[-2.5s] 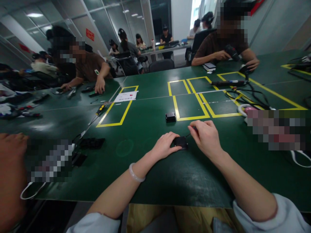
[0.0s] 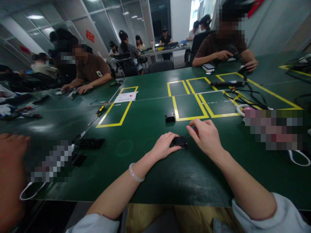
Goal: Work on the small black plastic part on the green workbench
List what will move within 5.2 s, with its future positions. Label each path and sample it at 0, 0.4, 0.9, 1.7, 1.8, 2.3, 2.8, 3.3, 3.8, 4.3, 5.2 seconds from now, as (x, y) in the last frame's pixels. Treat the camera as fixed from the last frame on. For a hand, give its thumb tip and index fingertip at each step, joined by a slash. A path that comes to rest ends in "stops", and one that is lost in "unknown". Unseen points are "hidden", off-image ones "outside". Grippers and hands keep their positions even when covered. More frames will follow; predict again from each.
right hand: (187, 128)/(190, 127) (188, 127)/(190, 127) (190, 125)/(192, 126) (194, 126)/(193, 126) (193, 126)/(194, 127) (193, 126)/(194, 127) (193, 126)/(195, 127) (195, 125)/(194, 126) (195, 124)/(195, 125) (195, 125)/(195, 126) (192, 127)/(193, 127)

